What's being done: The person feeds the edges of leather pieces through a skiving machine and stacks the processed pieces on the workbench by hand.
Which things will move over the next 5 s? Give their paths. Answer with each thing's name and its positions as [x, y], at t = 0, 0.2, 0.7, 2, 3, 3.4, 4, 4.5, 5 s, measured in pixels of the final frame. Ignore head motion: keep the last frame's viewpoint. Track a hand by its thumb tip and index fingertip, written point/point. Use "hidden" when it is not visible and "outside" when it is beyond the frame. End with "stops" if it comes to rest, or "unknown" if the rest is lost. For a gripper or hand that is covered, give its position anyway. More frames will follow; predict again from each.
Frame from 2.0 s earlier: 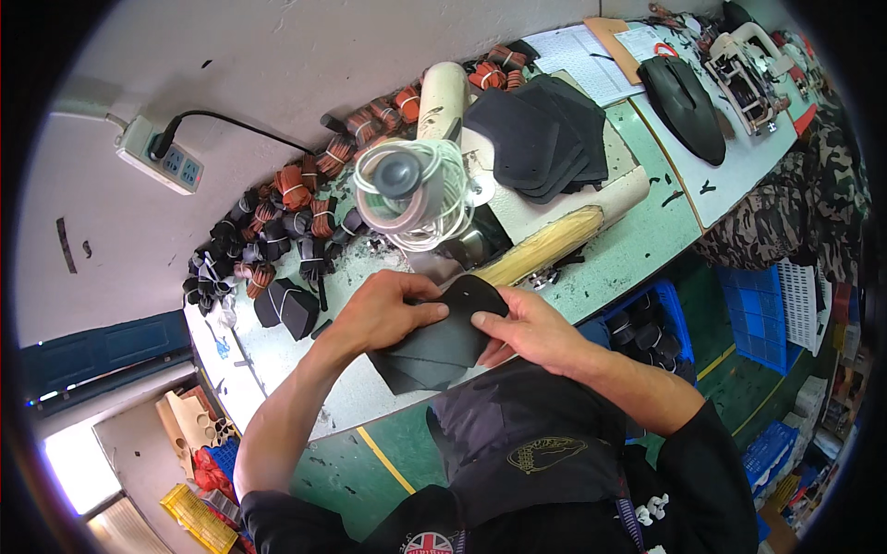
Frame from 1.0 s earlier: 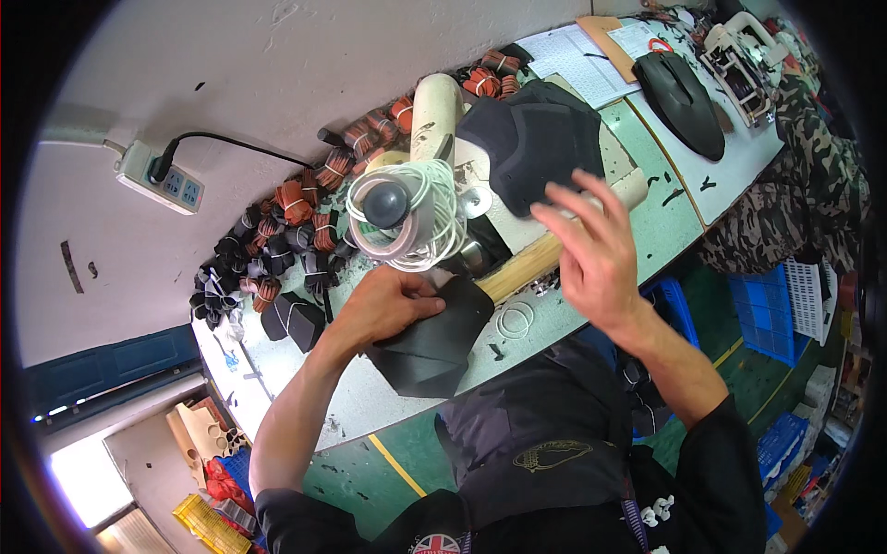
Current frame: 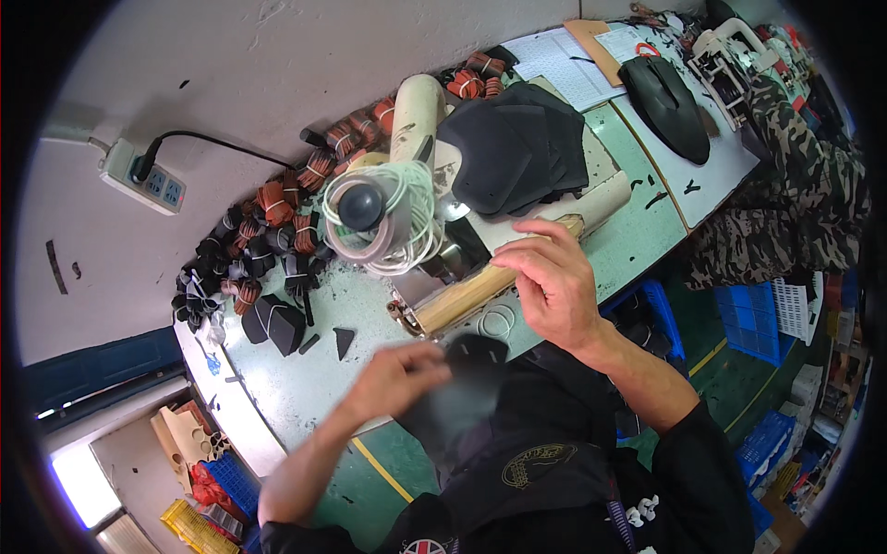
stack of black leather pieces: [457, 391] [412, 348] [423, 336] hidden hidden hidden hidden hidden hidden
stack of black leather pieces: [407, 385] [407, 385] [407, 385] [417, 375] [457, 399] [412, 342] [422, 334] [399, 332] [420, 347]
left hand: [445, 376]/[445, 358] [418, 316]/[414, 307] [426, 286]/[421, 261] [403, 381]/[393, 361] [447, 402]/[442, 384] [416, 317]/[412, 312] [432, 294]/[425, 268] [418, 290]/[415, 266] [417, 321]/[416, 306]
right hand: [526, 267]/[508, 257] [507, 274]/[491, 267] [509, 246]/[507, 203] [549, 239]/[536, 224] [468, 390]/[466, 355] [485, 305]/[487, 295] [509, 249]/[506, 219] [505, 290]/[494, 258] [559, 216]/[540, 192]

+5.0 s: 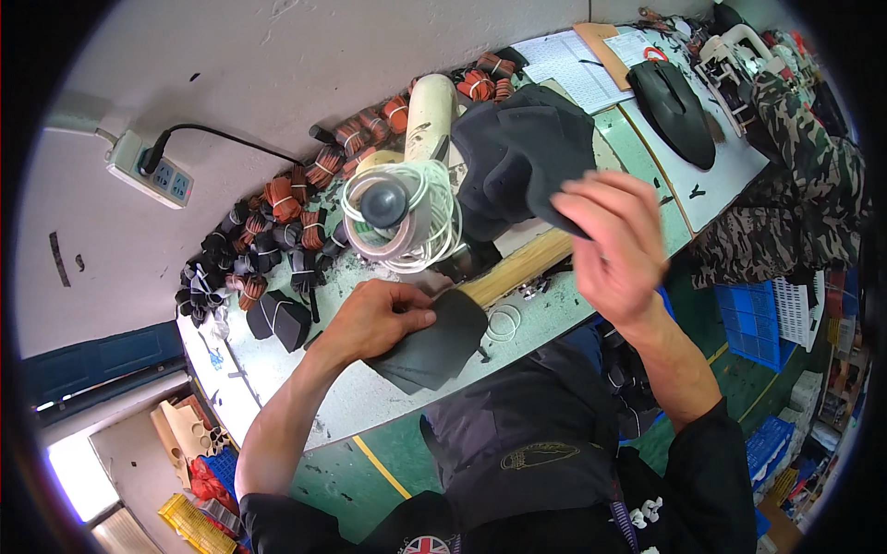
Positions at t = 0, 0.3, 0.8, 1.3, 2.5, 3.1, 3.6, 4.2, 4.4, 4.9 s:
pile of black leather pieces: [520, 157] [520, 157] [520, 157] [520, 157] [520, 157] [529, 135] [516, 133] [664, 197] [623, 352] [515, 398]
stack of black leather pieces: [432, 343] [413, 323] [432, 343] [436, 335] hidden hidden hidden hidden hidden hidden
left hand: [429, 318]/[428, 304] [423, 295]/[418, 288] [433, 313]/[431, 300] [444, 281]/[433, 246] [450, 305]/[443, 303] [547, 183]/[472, 143] [556, 194]/[472, 132] [541, 209]/[519, 177] [569, 326]/[570, 299] [490, 446]/[492, 381]
right hand: [573, 219]/[556, 195] [517, 288]/[508, 253] [586, 224]/[573, 205] [516, 255]/[512, 216] [557, 225]/[550, 206] [568, 131]/[579, 121] [524, 137]/[511, 134] [716, 194]/[698, 161] [645, 345]/[608, 296] [540, 409]/[543, 342]

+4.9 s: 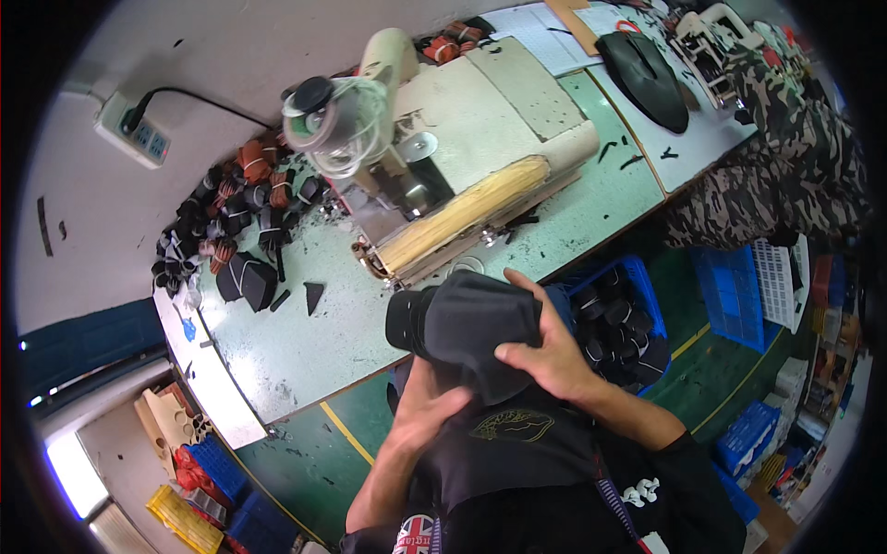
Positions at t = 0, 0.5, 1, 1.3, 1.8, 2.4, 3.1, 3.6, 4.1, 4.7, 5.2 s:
pile of black leather pieces: [468, 330] [466, 371] [467, 408] [468, 426] [401, 364] [442, 388] [510, 423] [536, 327] [635, 345] [619, 358] hidden
white rubber bands: [467, 266] [467, 266] [467, 266] [467, 266] hidden hidden [480, 427] [528, 347] [635, 344] hidden hidden
left hand: [445, 389]/[452, 327] [486, 428]/[466, 367] [459, 455]/[443, 430] [474, 463]/[467, 413] [400, 400]/[399, 358] [438, 339]/[447, 298] [464, 466]/[479, 406] [516, 363]/[502, 321] [512, 348]/[507, 327] [242, 308]/[239, 316] [260, 283]/[259, 281]
right hand: [502, 354]/[504, 285] [476, 382]/[483, 319] [458, 382]/[442, 358] [482, 305]/[474, 295] [456, 331]/[453, 315] [523, 408]/[452, 388] [471, 350]/[492, 362] [512, 420]/[516, 348] [632, 348]/[626, 343] [628, 361]/[625, 362] [500, 338]/[497, 317]

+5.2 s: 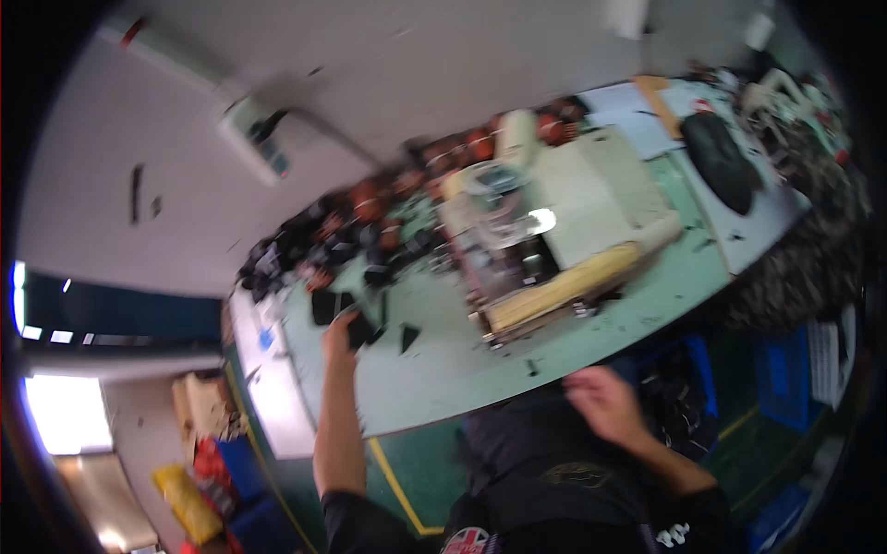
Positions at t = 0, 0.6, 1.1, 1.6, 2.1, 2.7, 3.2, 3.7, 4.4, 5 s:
bundle of curved black leather pieces: [342, 316] [440, 385] [484, 387] [502, 406] [523, 452] [540, 416] [543, 450] [473, 386] [418, 395] [415, 396]
white rubber band: [340, 305] [469, 398] [487, 421] [503, 441] [523, 421] [570, 424] [612, 343] [633, 289] stops
left hand: [356, 314]/[354, 312] [420, 442]/[418, 391] [478, 442]/[475, 403] [490, 443]/[482, 406] [512, 479]/[524, 439] [522, 440]/[518, 409] [526, 467]/[542, 436] [473, 413]/[463, 391] [425, 398]/[425, 392] [428, 401]/[420, 390]
right hand: [575, 398]/[576, 381] [472, 416]/[466, 379] [498, 413]/[504, 406] [501, 427]/[511, 426] [542, 440]/[533, 408] [596, 388]/[588, 396] [610, 307]/[613, 303] [478, 408]/[483, 378] [416, 387]/[430, 383] [416, 388]/[426, 386]

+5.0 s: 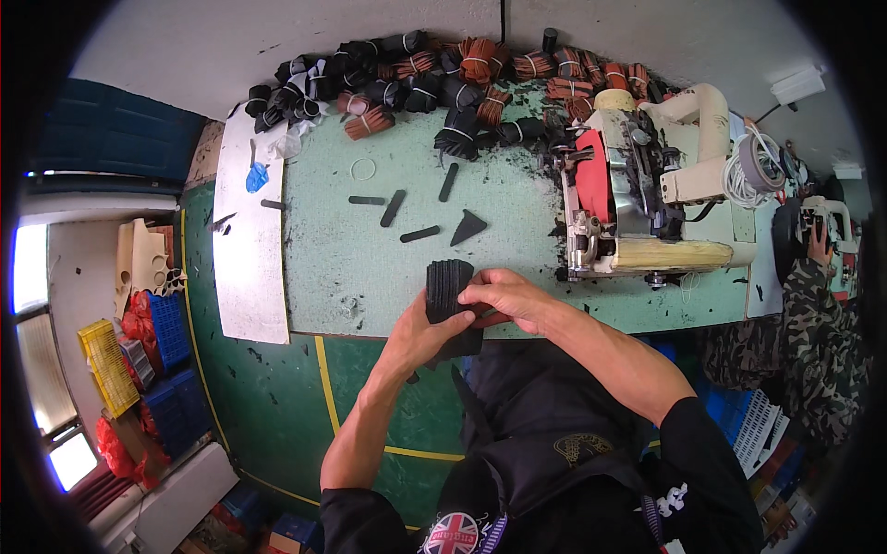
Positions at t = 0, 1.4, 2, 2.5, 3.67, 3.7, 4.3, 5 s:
bundle of curved black leather pieces: [452, 305] [411, 308] [329, 410] [383, 342] [360, 331] [366, 327] [408, 321] [420, 319]
curved black leather piece: hidden [488, 283] [374, 341] [460, 222] [480, 225] stops
left hand: [470, 316]/[450, 297] [399, 314]/[399, 300] [312, 427]/[321, 391] [371, 349]/[369, 329] [372, 343]/[362, 332] [380, 343]/[369, 330] [422, 338]/[410, 326] [434, 334]/[417, 319]
right hand: [460, 295]/[462, 295] [506, 261]/[507, 266] [363, 315]/[349, 300] [466, 238]/[476, 213] [366, 321]/[397, 283] [366, 332]/[395, 299] [416, 322]/[423, 316] [433, 319]/[437, 319]

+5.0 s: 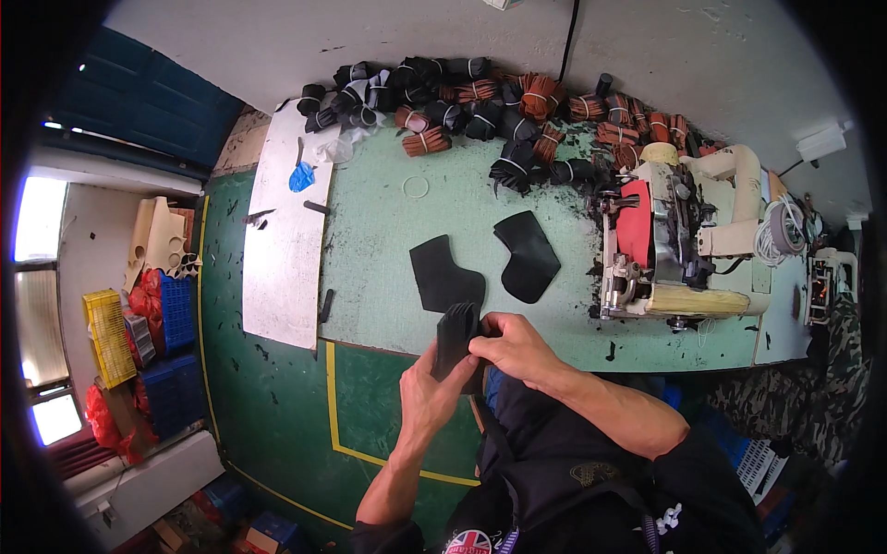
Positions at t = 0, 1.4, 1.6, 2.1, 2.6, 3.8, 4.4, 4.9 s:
bundle of curved black leather pieces: [457, 343] [426, 349] [400, 355] [452, 345] [449, 344] [453, 344] [403, 356] [437, 349]
curved black leather piece: hidden [455, 314] [452, 270] [452, 270] [452, 270] [452, 270] hidden hidden
left hand: [471, 359]/[453, 343] [419, 351]/[417, 343] [399, 357]/[395, 349] [462, 357]/[452, 347] [466, 361]/[449, 354] [460, 356]/[450, 344] [399, 357]/[399, 352] [444, 364]/[437, 351]
right hand: [471, 345]/[473, 345] [443, 317]/[457, 299] [418, 332]/[446, 298] [458, 346]/[467, 338] [460, 346]/[467, 342] [454, 333]/[467, 314] [420, 322]/[447, 287] [443, 349]/[454, 346]

